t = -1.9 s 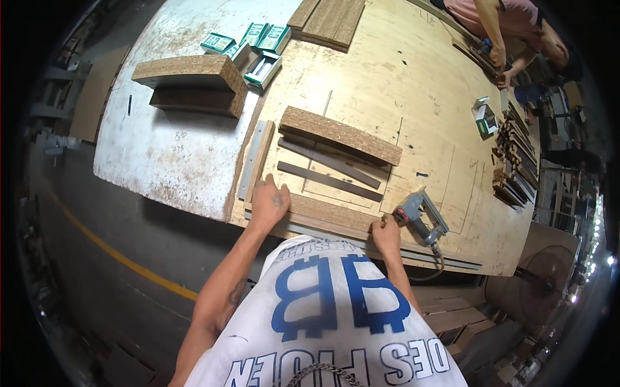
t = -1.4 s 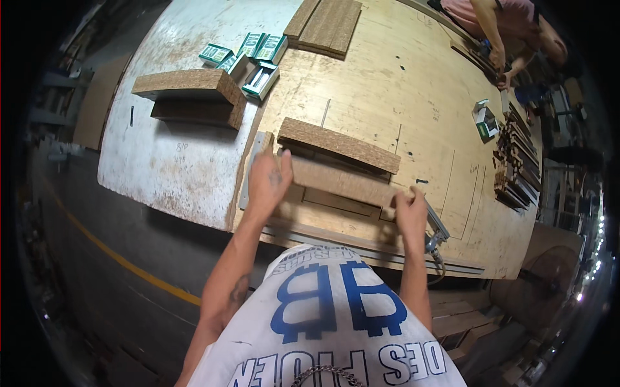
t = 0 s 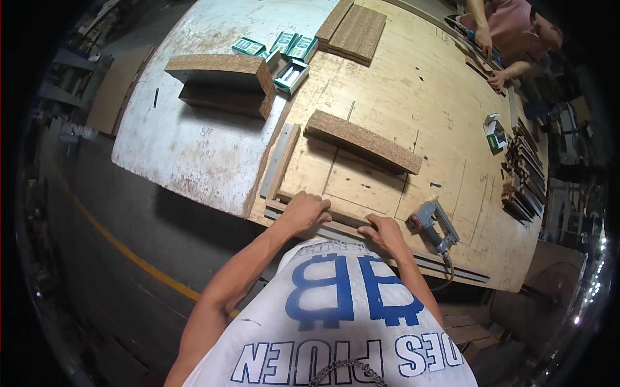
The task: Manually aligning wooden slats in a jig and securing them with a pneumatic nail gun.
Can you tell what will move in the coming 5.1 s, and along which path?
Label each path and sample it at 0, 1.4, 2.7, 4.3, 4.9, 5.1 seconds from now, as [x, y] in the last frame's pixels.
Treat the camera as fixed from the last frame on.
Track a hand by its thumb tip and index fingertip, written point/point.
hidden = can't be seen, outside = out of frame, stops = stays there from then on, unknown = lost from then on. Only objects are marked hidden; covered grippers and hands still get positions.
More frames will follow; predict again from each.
bunch of dark wooden slats: hidden [516, 215] [510, 213] [453, 207] stops
few thin wooden slats: hidden hidden hidden [469, 204] [467, 213] [490, 216]
left hand: [331, 217]/[321, 209] [312, 212]/[304, 209] [352, 216]/[337, 218] [293, 224]/[288, 220] [273, 216]/[272, 212] [279, 215]/[277, 211]
right hand: [361, 230]/[368, 222] [469, 205]/[464, 207] [500, 195]/[500, 215] [466, 234]/[470, 229] [463, 248]/[467, 244] [472, 248]/[475, 244]

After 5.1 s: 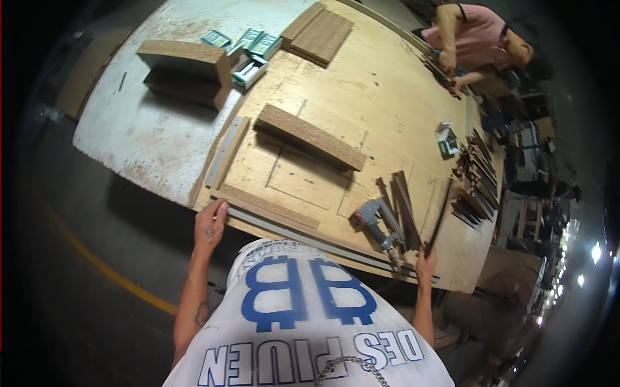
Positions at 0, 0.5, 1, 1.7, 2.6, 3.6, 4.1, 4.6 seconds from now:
few thin wooden slats: [440, 218] [296, 192] [286, 186] hidden hidden hidden hidden hidden
left hand: [225, 204]/[224, 201] [264, 219]/[259, 220] [281, 210]/[279, 201] [282, 209]/[277, 198] [282, 208]/[277, 197] [269, 224]/[261, 187] [268, 227]/[261, 192] [267, 227]/[264, 191]
right hand: [421, 248]/[423, 245] [330, 220]/[325, 207] [312, 211]/[319, 200] [320, 212]/[327, 211] [327, 217]/[323, 223] [323, 213]/[327, 220] [326, 219]/[324, 228] [376, 230]/[382, 220]

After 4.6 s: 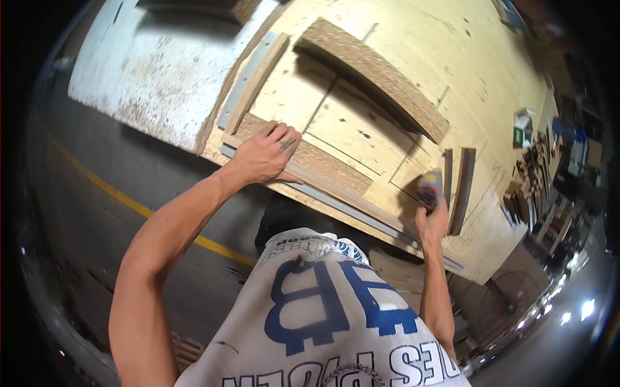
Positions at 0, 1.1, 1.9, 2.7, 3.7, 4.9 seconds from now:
gray pneumatic nail gun: [430, 191] [338, 182] [343, 175] [342, 184] [428, 199] [428, 199]
set of wooden slats: [305, 157] [296, 155] [298, 153] [295, 151] [322, 160] [328, 134]
left hand: [295, 181]/[295, 134] [298, 181]/[300, 136] [296, 178]/[301, 141] [299, 177]/[303, 136] [285, 115]/[259, 105] [285, 125]/[311, 108]
right hand: [424, 205]/[433, 194] [348, 198]/[349, 181] [353, 196]/[352, 180] [357, 199]/[351, 179] [369, 189]/[374, 185] [364, 169]/[368, 143]

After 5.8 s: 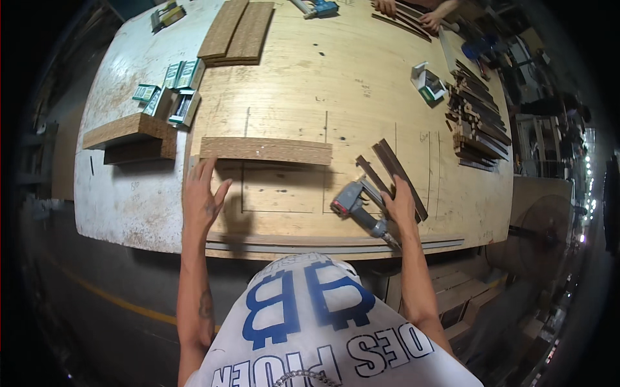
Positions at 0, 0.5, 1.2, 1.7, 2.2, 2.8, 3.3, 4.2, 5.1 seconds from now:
bunch of dark wooden slats: [395, 180] [394, 174] [397, 192] [259, 228] [265, 211] [259, 222] stops
left hand: [229, 182]/[217, 156] [264, 238]/[252, 225] [240, 256]/[232, 249] [202, 250]/[197, 245] [214, 229]/[213, 225] [250, 243]/[246, 232] [228, 231]/[224, 224] [275, 225]/[270, 215] [268, 226]/[258, 216]
right hand: [383, 190]/[394, 174] [397, 186]/[403, 177] [401, 213]/[403, 197] [277, 229]/[277, 219] [280, 215]/[278, 199] [272, 223]/[270, 209] [280, 220]/[277, 209] [280, 220]/[278, 212] [309, 211]/[316, 219]

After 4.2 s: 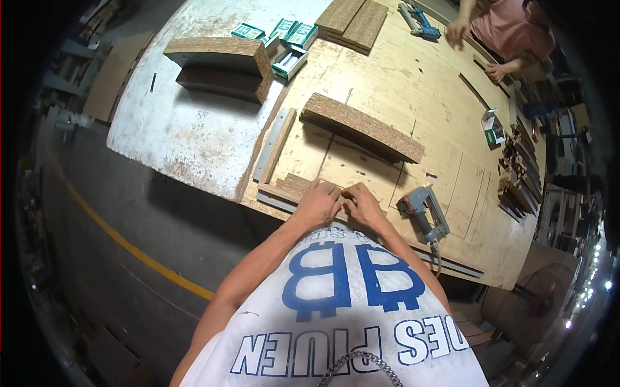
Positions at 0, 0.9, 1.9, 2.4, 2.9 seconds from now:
left hand: [341, 203]/[338, 193] [333, 202]/[325, 189] [321, 195]/[317, 189] [322, 198]/[319, 191] [309, 199]/[306, 183]
right hand: [346, 200]/[345, 192] [371, 202]/[373, 213] [373, 209]/[366, 214] [370, 210]/[367, 217] [370, 215]/[367, 221]

